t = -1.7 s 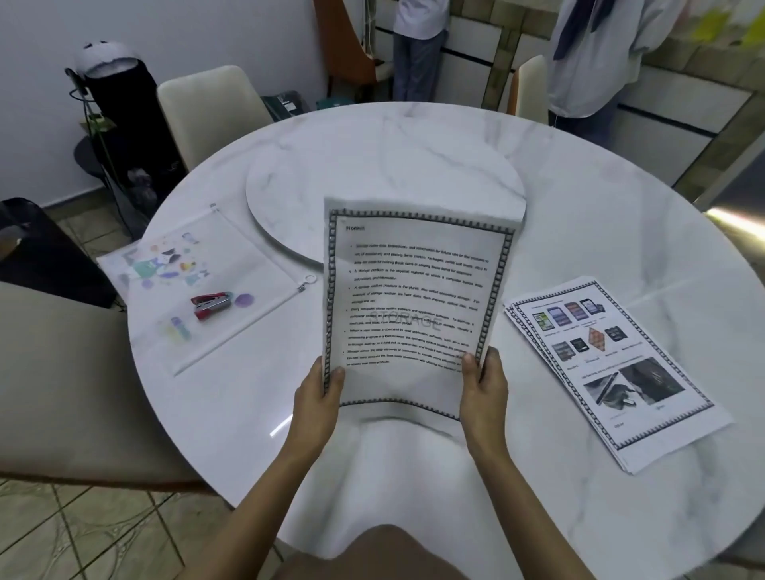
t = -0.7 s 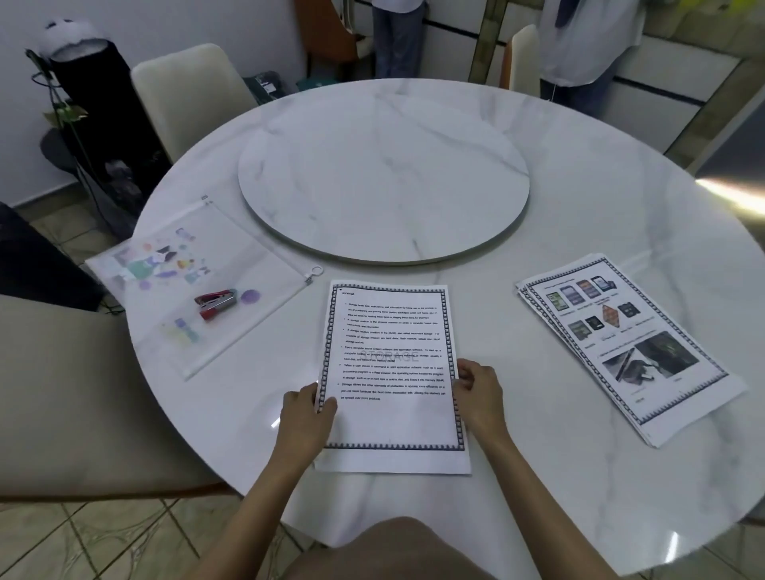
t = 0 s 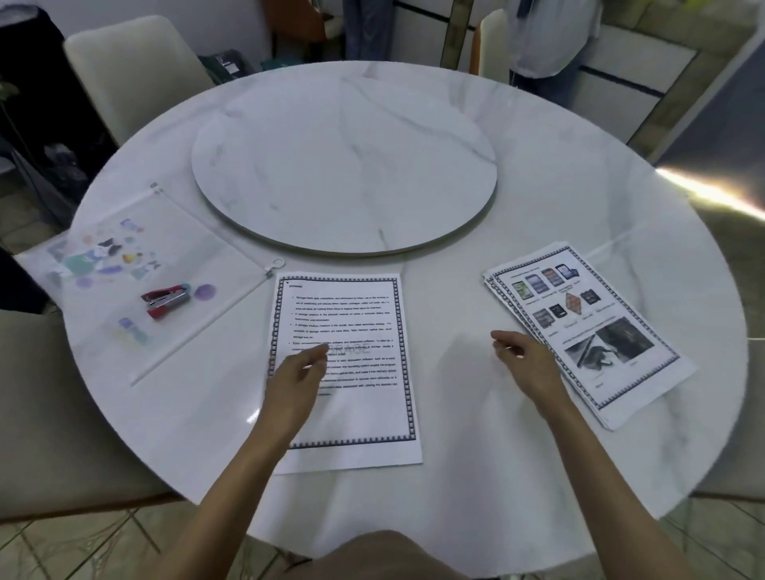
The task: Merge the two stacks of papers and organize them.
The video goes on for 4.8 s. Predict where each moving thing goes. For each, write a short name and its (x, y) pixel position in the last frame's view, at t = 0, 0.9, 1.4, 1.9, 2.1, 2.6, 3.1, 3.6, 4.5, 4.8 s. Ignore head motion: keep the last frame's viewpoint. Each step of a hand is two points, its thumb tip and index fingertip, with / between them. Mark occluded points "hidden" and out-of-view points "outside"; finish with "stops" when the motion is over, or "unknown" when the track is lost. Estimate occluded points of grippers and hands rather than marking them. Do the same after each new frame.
paper stack with memory card pictures: (582, 329) (560, 336) (551, 357) (526, 369) (515, 376) (528, 323) (557, 303) (550, 305) (542, 296) (539, 305)
left hand: (320, 362)/(331, 345) (532, 333)/(543, 340) (516, 342)/(517, 348) (503, 352)/(490, 352) (489, 352)/(471, 351) (491, 303)/(479, 281) (515, 291)/(501, 266) (525, 301)/(492, 285) (516, 309)/(503, 290) (504, 325)/(489, 305)
right hand: (499, 347)/(492, 335) (608, 310)/(621, 297) (592, 328)/(594, 336) (562, 352)/(598, 339) (562, 352)/(571, 345) (607, 309)/(601, 305) (672, 287)/(664, 292) (659, 298)/(644, 297) (628, 309)/(630, 299) (621, 327)/(617, 317)

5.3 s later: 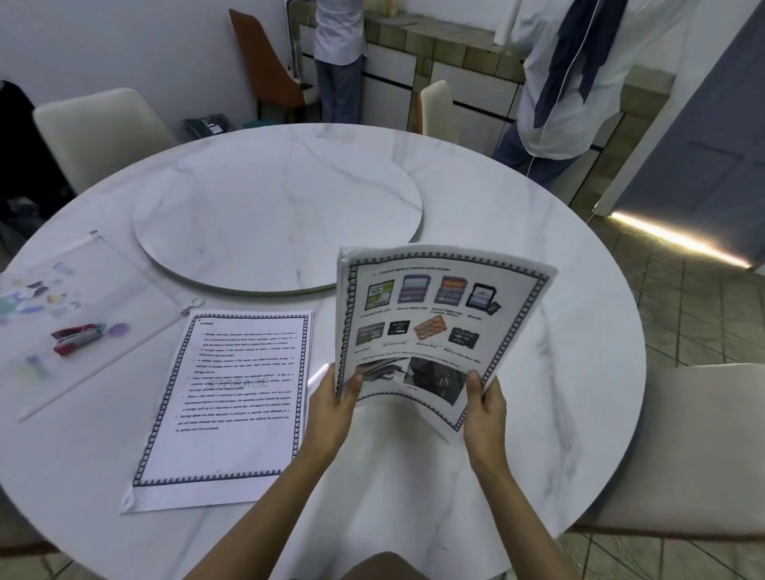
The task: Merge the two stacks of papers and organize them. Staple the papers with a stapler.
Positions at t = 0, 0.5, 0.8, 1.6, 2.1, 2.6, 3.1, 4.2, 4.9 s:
paper stack with memory card pictures: (426, 338) (410, 391) (410, 397) (410, 388) (410, 388) (410, 388) (410, 388) (410, 388) (404, 408)
small red stapler: (76, 338) (76, 338) (76, 338) (76, 338) (76, 338) (72, 336) (118, 320) (501, 361) (502, 356)
left hand: (362, 372)/(357, 354) (359, 406)/(352, 396) (358, 421)/(348, 412) (226, 409)/(226, 385) (79, 425)/(84, 400) (14, 414)/(35, 401) (62, 404)/(74, 380) (353, 375)/(353, 357) (350, 329)/(338, 324)
right hand: (472, 370)/(466, 355) (465, 386)/(458, 386) (465, 396)/(461, 396) (335, 358)/(335, 347) (161, 344)/(165, 330) (87, 335)/(86, 320) (120, 330)/(128, 317) (496, 368)/(501, 364) (442, 334)/(462, 333)

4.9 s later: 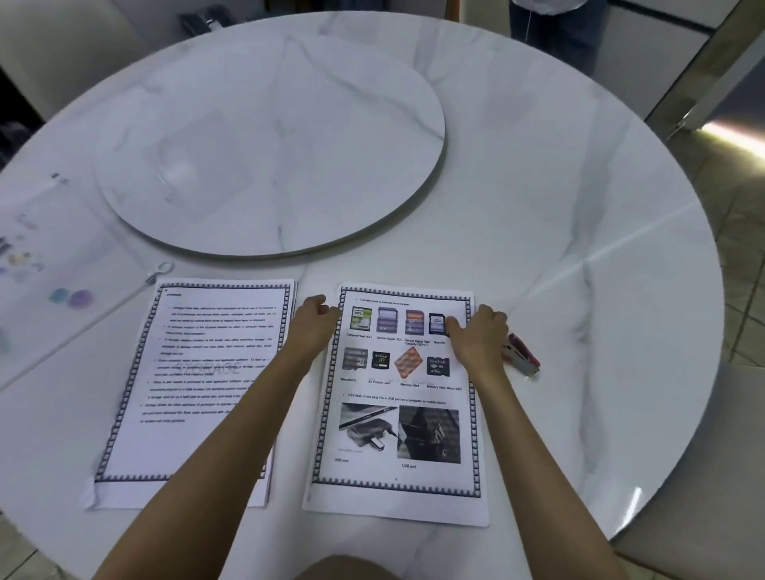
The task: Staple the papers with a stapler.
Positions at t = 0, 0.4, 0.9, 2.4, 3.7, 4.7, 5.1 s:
paper stack with memory card pictures: (400, 395) (400, 396) (411, 398) (389, 429) (390, 441) stops
small red stapler: (521, 354) (521, 354) (521, 354) (507, 352) (384, 364) (382, 369) (358, 348)
left hand: (335, 309)/(325, 298) (338, 300)/(344, 308) (347, 296)/(349, 304) (311, 321)/(310, 321) (299, 337)/(300, 336) stops
right hand: (450, 316)/(477, 312) (462, 313)/(476, 312) (478, 313)/(476, 312) (499, 360)/(504, 347) (375, 344)/(372, 343) (374, 387)/(371, 365) (365, 329)/(356, 341)

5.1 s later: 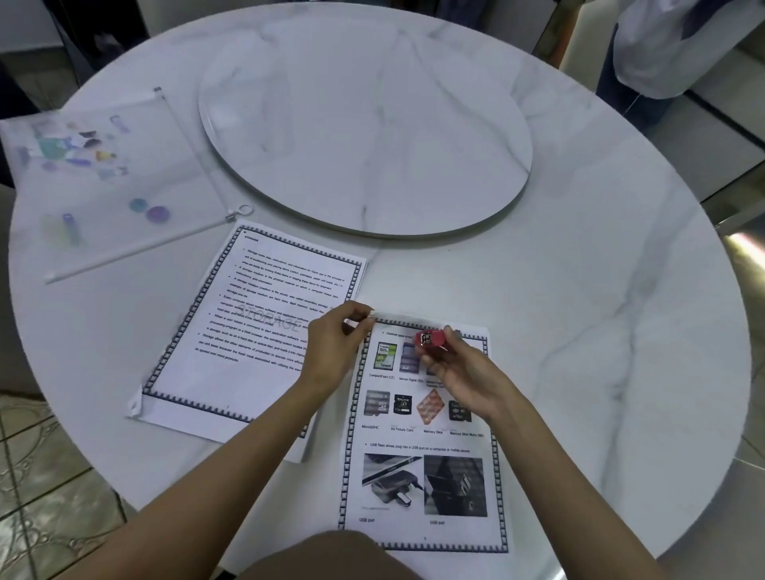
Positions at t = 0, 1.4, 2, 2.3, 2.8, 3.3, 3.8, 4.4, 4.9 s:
paper stack with memory card pictures: (423, 438) (423, 441) (412, 443) (411, 444) (410, 442) (408, 449) (411, 449) (440, 432) (440, 432)
small red stapler: (433, 342) (412, 318) (408, 316) (407, 318) (401, 319) (402, 321) (440, 307) (471, 365) (468, 357)
left hand: (373, 316)/(373, 315) (386, 318)/(388, 312) (377, 343)/(371, 371) (377, 344)/(373, 370) (373, 343)/(369, 368) (374, 345)/(372, 367) (375, 344)/(374, 372) (385, 345)/(385, 337) (276, 332)/(284, 322)
right hand: (440, 327)/(424, 335) (393, 341)/(396, 315) (389, 338)/(391, 312) (388, 337)/(389, 313) (385, 333)/(385, 310) (385, 333)/(386, 315) (412, 318)/(424, 301) (465, 375)/(473, 350) (423, 344)/(431, 320)

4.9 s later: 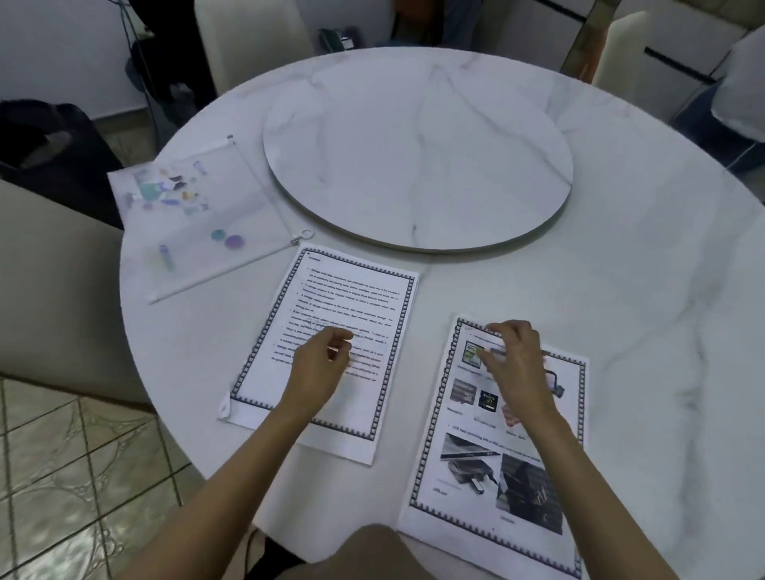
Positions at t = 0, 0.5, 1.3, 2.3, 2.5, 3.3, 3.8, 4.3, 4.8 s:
paper stack with text-only top page: (331, 343) (330, 343) (338, 346) (337, 349) (337, 349) (338, 359) (334, 376) (322, 371) (313, 373)
small red stapler: (526, 363) (522, 355) (522, 355) (522, 355) (524, 353) (529, 343) (412, 299) (333, 253) (325, 257)
left hand: (344, 341)/(350, 332) (280, 294)/(286, 282) (312, 250)/(315, 253) (314, 250)/(317, 253) (314, 251)/(315, 255) (310, 259)/(313, 258) (308, 275)/(310, 275) stops
right hand: (481, 351)/(486, 328) (389, 342)/(411, 335) (394, 345)/(413, 335) (408, 333)/(424, 326) (477, 346)/(490, 330) (515, 343)/(525, 343) (402, 292)/(405, 303) (315, 266)/(326, 250) (309, 273)/(317, 253)

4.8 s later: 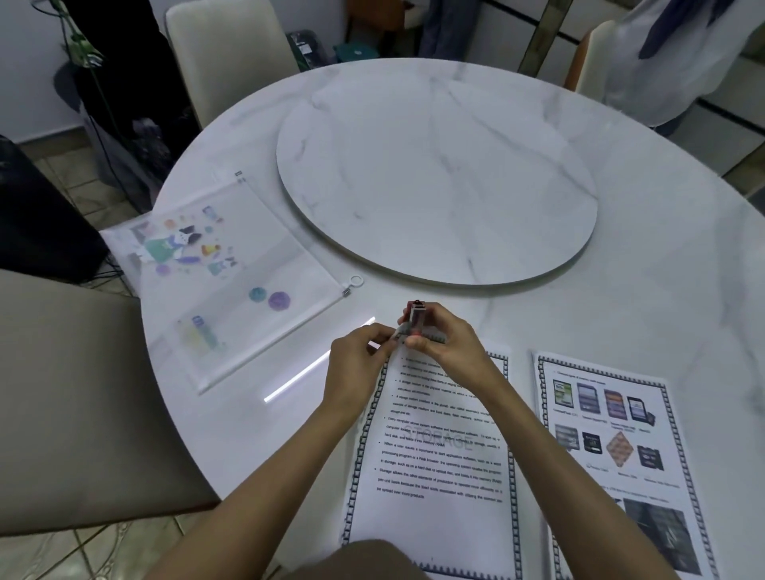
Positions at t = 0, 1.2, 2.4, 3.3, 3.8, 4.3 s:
paper stack with memory card pictures: (618, 471) (618, 471) (618, 471) (618, 471) (618, 471) (624, 487)
small red stapler: (417, 319) (414, 323) (492, 355) (716, 423) (705, 424) (718, 433)
left hand: (397, 338)/(404, 336) (394, 333)/(399, 333) (387, 391)/(390, 400) (388, 386)/(374, 371) (394, 393)/(376, 376) (388, 417)/(374, 406)
right hand: (400, 338)/(402, 313) (404, 347)/(402, 320) (473, 371)/(485, 339) (703, 442)/(721, 428) (676, 447)/(705, 423) (651, 455)/(666, 452)

